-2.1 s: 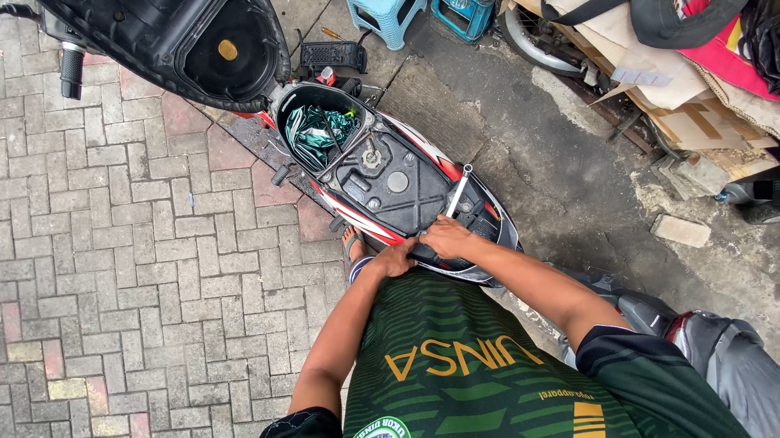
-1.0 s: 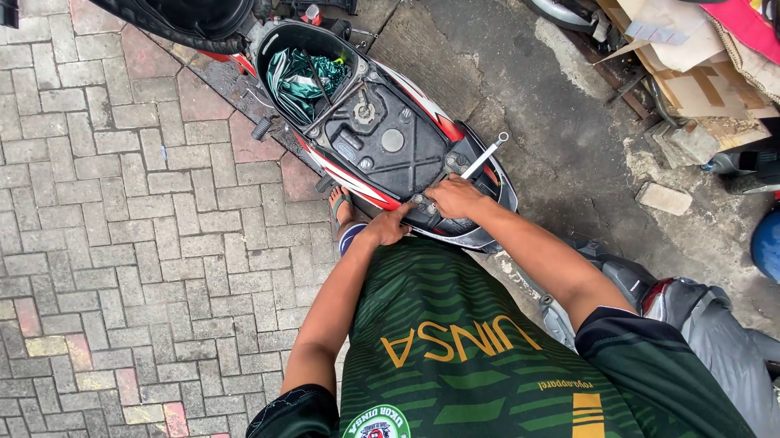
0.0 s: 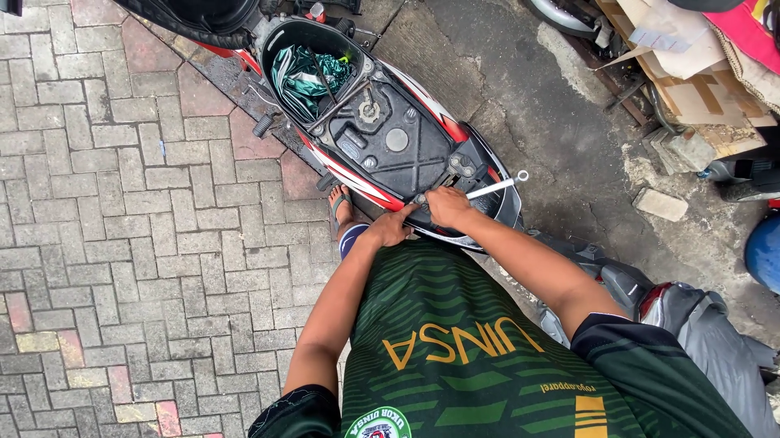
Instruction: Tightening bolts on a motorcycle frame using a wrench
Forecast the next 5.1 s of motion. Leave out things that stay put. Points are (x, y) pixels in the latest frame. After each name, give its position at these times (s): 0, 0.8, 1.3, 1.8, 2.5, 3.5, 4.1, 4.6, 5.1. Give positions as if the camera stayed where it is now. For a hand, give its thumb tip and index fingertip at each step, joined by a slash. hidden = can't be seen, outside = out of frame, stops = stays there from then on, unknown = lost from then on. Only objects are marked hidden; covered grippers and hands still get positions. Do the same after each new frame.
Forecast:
silver ring wrench: (483, 191) (489, 176) (464, 160) (444, 159) (425, 160) (482, 204) (474, 161) (443, 158) (475, 171)

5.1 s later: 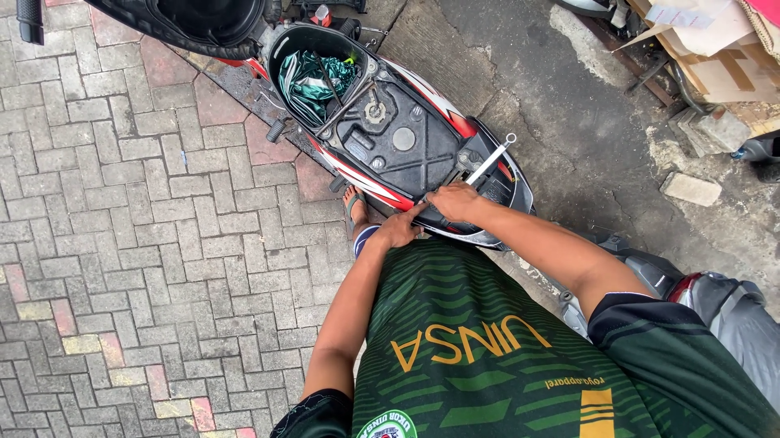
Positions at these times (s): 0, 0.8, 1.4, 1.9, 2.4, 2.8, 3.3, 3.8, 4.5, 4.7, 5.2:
silver ring wrench: (485, 165) (494, 198) (485, 159) (459, 153) (471, 158) (490, 178) (495, 196) (496, 177) (461, 153) (453, 156) (441, 156)

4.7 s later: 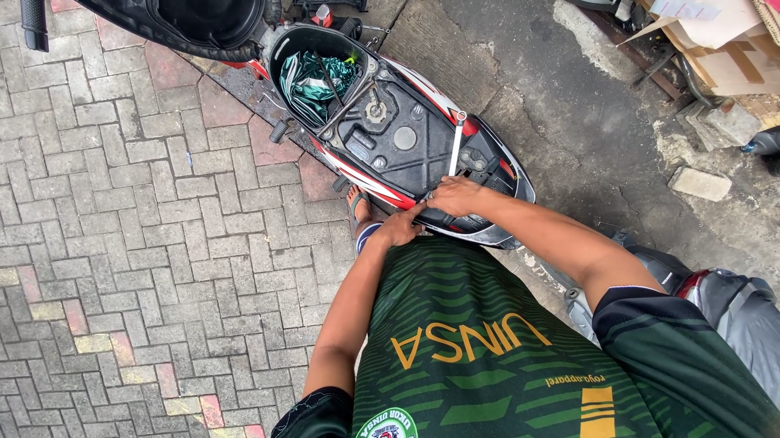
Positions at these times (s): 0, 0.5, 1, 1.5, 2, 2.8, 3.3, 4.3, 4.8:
silver ring wrench: (455, 153) (443, 154) (426, 156) (453, 152) (481, 159) (496, 187) (499, 202) (498, 186) (486, 149)
right hand: (441, 203)/(436, 207) (438, 205)/(438, 208) (433, 207)/(439, 208) (438, 203)/(434, 206) (440, 204)/(433, 202) (441, 208)/(436, 194) (441, 206)/(440, 190) (444, 207)/(442, 194) (451, 195)/(449, 195)

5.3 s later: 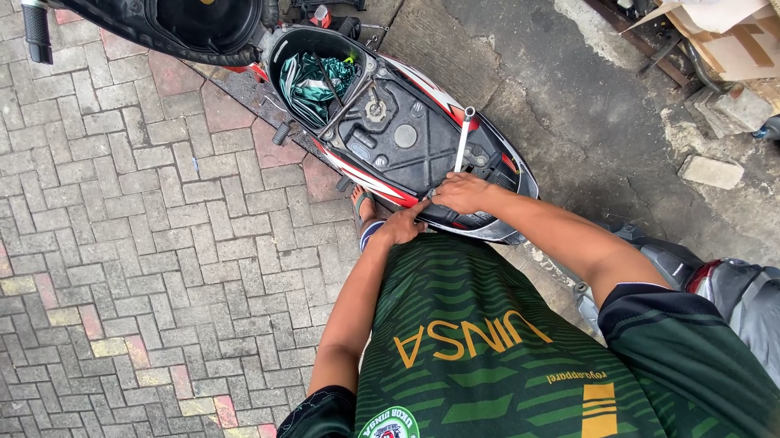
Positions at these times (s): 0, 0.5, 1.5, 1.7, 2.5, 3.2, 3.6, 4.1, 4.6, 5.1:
silver ring wrench: (462, 147) (482, 152) (500, 180) (492, 158) (451, 148) (490, 159) (496, 170) (497, 174) (476, 146) (456, 148)

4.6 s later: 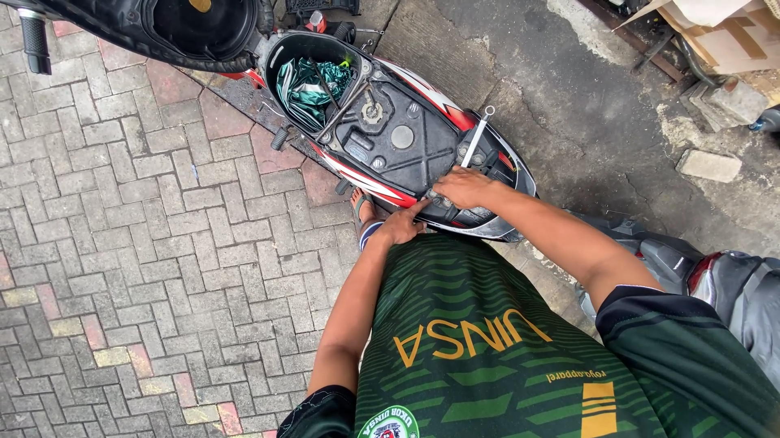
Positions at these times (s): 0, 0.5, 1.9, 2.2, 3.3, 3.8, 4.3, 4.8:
silver ring wrench: (473, 145) (453, 148) (466, 148) (469, 135) (472, 161) (480, 189) (484, 190) (488, 192)
right hand: (452, 192)/(445, 194) (442, 198)/(438, 199) (446, 204)/(437, 197) (443, 187)/(438, 186) (426, 194)/(425, 186) (419, 197)/(429, 181) stops

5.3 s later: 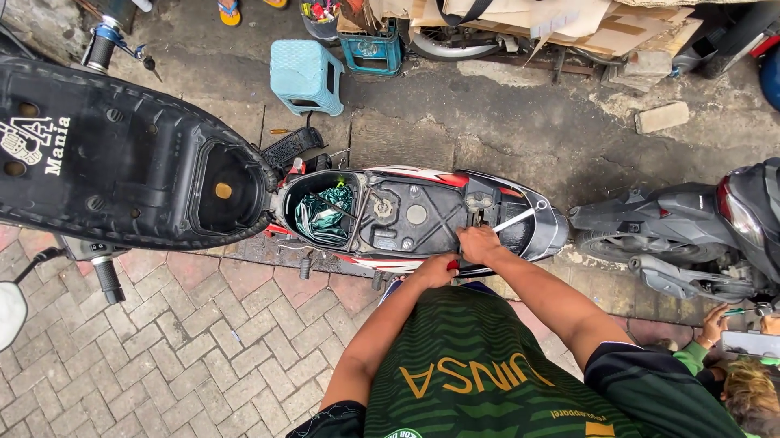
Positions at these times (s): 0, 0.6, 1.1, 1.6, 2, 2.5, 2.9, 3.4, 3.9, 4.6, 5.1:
silver ring wrench: (509, 221) (508, 222) (509, 220) (508, 217) (499, 205) (463, 197) (448, 200) (450, 200) (483, 195) (512, 226) hidden

